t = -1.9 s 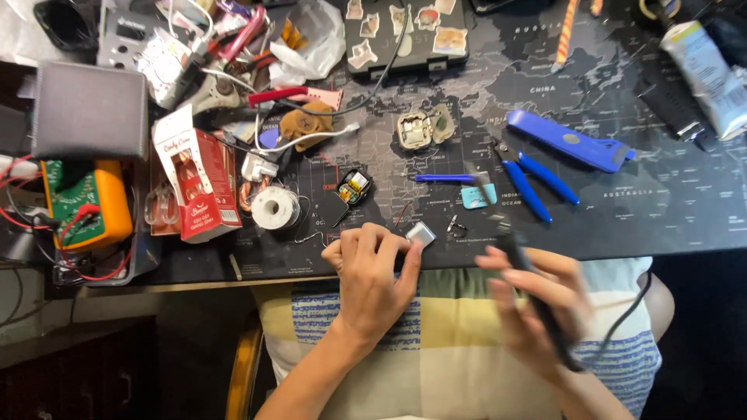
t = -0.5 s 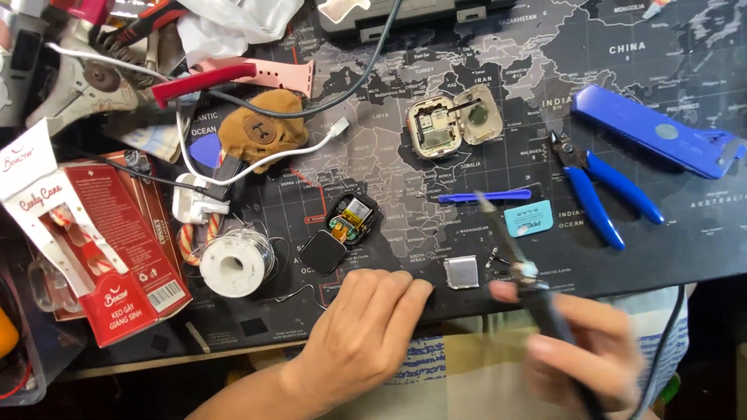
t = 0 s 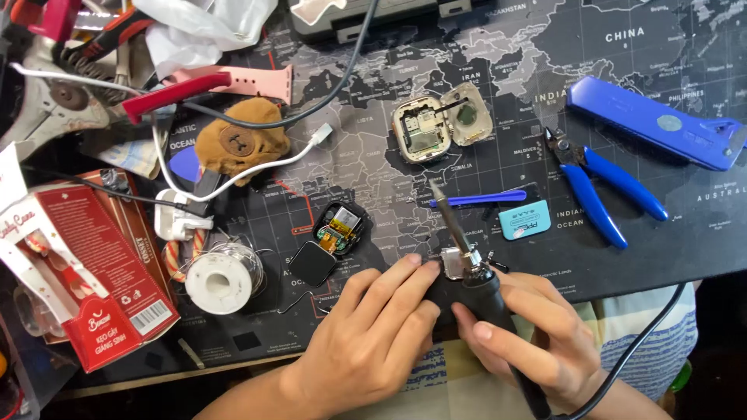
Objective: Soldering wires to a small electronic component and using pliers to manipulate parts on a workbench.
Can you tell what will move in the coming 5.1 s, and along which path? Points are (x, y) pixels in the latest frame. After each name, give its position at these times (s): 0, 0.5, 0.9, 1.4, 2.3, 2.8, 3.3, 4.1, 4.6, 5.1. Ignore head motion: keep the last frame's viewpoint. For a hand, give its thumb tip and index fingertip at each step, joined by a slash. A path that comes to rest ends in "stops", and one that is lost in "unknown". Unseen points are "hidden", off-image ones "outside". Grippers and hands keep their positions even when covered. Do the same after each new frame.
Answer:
soldering iron with black handle: (483, 292) (484, 281) (571, 341) (565, 367) (584, 353) (570, 354) (562, 348) (556, 344) stops
small silver battery: (453, 262) (449, 280) stops
thin lead wire: (320, 306) (320, 306) (324, 315) (326, 323) (327, 325) (331, 327) stops
left hand: (430, 322)/(427, 312) (436, 330)/(435, 313) (442, 311)/(432, 316) (439, 312)/(444, 302) (461, 306)/(456, 304) (460, 305)/(454, 302) (455, 302)/(455, 294) stops
right hand: (464, 310)/(483, 327) (472, 298)/(487, 320) (595, 384)/(611, 371) (615, 367)/(578, 355) (644, 374)/(627, 359) (627, 370)/(595, 358) (615, 354)/(575, 343) (608, 366)/(592, 357) (610, 367)/(587, 356) (608, 375)/(594, 359)

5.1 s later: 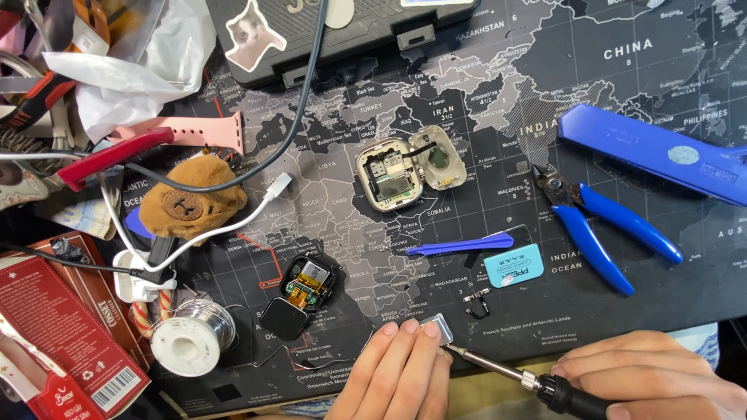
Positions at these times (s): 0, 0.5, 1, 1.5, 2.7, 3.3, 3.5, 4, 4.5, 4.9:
right hand: outside/(599, 415) outside/(598, 415) outside/(596, 411) outside/(594, 411) outside/(607, 413) outside/(598, 409) outside/(603, 409) outside/(615, 414) outside/(620, 412) outside/(626, 410)

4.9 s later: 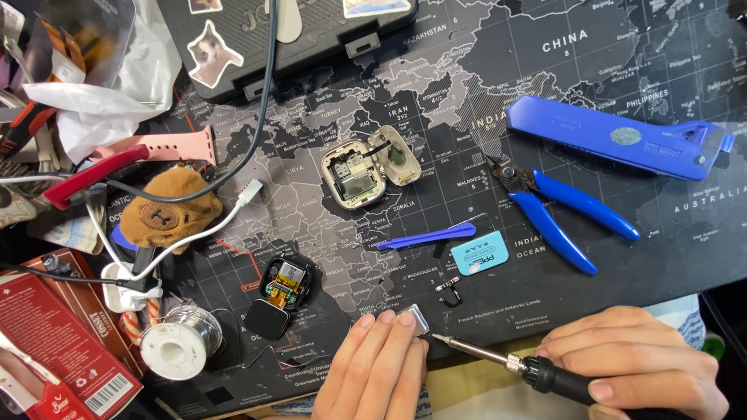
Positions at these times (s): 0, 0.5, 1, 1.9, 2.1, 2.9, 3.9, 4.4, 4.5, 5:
soldering iron with black handle: (538, 373) (549, 375) (597, 362) (476, 332) (480, 320) (480, 310) (568, 320) (584, 376) (583, 379) (609, 371)
thin lead wire: (306, 364) (306, 365) (298, 371) (287, 372) (285, 372) (282, 372) (294, 369) (314, 365) (314, 364) (332, 361)
left hand: (418, 336)/(422, 337) (416, 345)/(419, 348) (409, 371)/(408, 365) (392, 377)/(403, 356) (391, 374)/(403, 353) (390, 367)/(403, 350) (402, 369)/(406, 356) (415, 344)/(419, 343) (415, 343)/(421, 340) outside/(397, 413)
right hand: (599, 403)/(598, 386) (618, 415)/(614, 381) (555, 417)/(545, 374) (464, 368)/(449, 319) (464, 367)/(444, 313) (447, 344)/(456, 362) (555, 386)/(501, 336) (636, 391)/(599, 382) (637, 381)/(596, 381) (661, 376)/(607, 378)

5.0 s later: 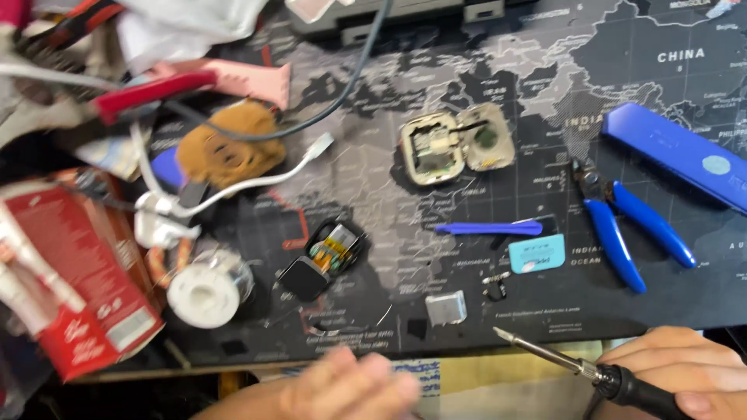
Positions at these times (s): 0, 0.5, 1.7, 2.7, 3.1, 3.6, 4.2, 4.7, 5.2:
soldering iron with black handle: (613, 383) (532, 359) (508, 336) (502, 328) (502, 331) (502, 332) (503, 338) (502, 345) (497, 346)
thin lead wire: (353, 331) (383, 314) (292, 314) (290, 316) stops
left hand: (411, 418)/(417, 392) (383, 366)/(382, 347) (378, 329)/(373, 330) (374, 334)/(372, 331) (373, 333)/(372, 333) (372, 335)/(371, 332) (374, 339)/(371, 335) stops
right hand: (668, 395)/(606, 389) (592, 389)/(595, 369) (556, 363)/(568, 346) (546, 356)/(554, 340) (548, 359)/(556, 342) (544, 364)/(554, 347) (550, 370)/(559, 352) (544, 372)/(552, 356) (541, 374)/(547, 357)

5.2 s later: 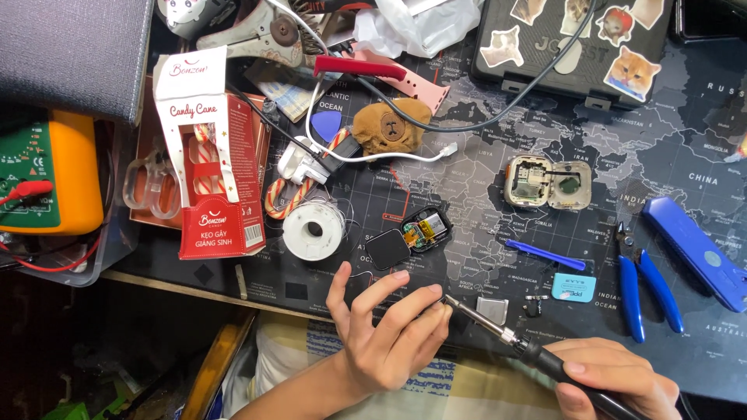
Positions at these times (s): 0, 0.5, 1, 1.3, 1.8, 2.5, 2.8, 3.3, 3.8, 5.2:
soldering iron with black handle: (528, 350) (539, 347) (525, 349) (522, 350) (559, 326) (554, 353) (551, 349) (547, 349) (607, 345) (599, 391)
thin lead wire: (369, 274) (369, 273) (368, 274) (367, 274) (373, 278) hidden hidden hidden (410, 320) (411, 294)
left hand: (447, 312)/(441, 309) (446, 311)/(441, 308) (443, 313)/(438, 309) (441, 313)/(437, 310) (447, 328)/(442, 316) (451, 339)/(441, 329) (450, 333)/(441, 329) (450, 330)/(442, 326) (455, 362)/(451, 360) (498, 333)/(491, 326)
right hand: (562, 379)/(571, 364) (581, 373)/(583, 361) (563, 381)/(568, 364) (558, 380)/(566, 364) (597, 375)/(610, 353) (577, 371)/(569, 347) (584, 365)/(576, 342) (572, 361)/(568, 344) (658, 385)/(632, 349) outside/(668, 415)

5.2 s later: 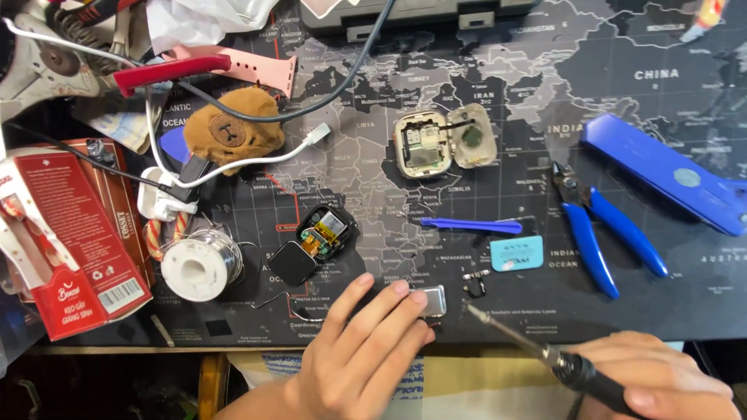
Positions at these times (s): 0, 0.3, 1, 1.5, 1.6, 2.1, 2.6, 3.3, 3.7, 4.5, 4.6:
soldering iron with black handle: (572, 370) (553, 385) (486, 396) (543, 387) (540, 384) (538, 383) (534, 381) (530, 380) (536, 381) (629, 381) (630, 380)
left hand: (428, 336)/(423, 327) (425, 332)/(418, 325) (408, 321)/(415, 299) (415, 323)/(419, 318) (417, 318)/(418, 318) (411, 317)/(418, 321) (412, 320)/(418, 318) (409, 322)/(417, 318) (411, 322)/(417, 320) (415, 328)/(418, 323) (417, 325)/(419, 324)
right hand: (631, 403)/(656, 388) (593, 413)/(553, 390) (591, 410)/(556, 391) (579, 401)/(561, 400) (571, 396)/(555, 399) (570, 395)/(554, 393) (556, 392)/(543, 393) (561, 394)/(536, 384) (578, 380)/(539, 382) (691, 394)/(619, 378) (708, 393)/(628, 373)

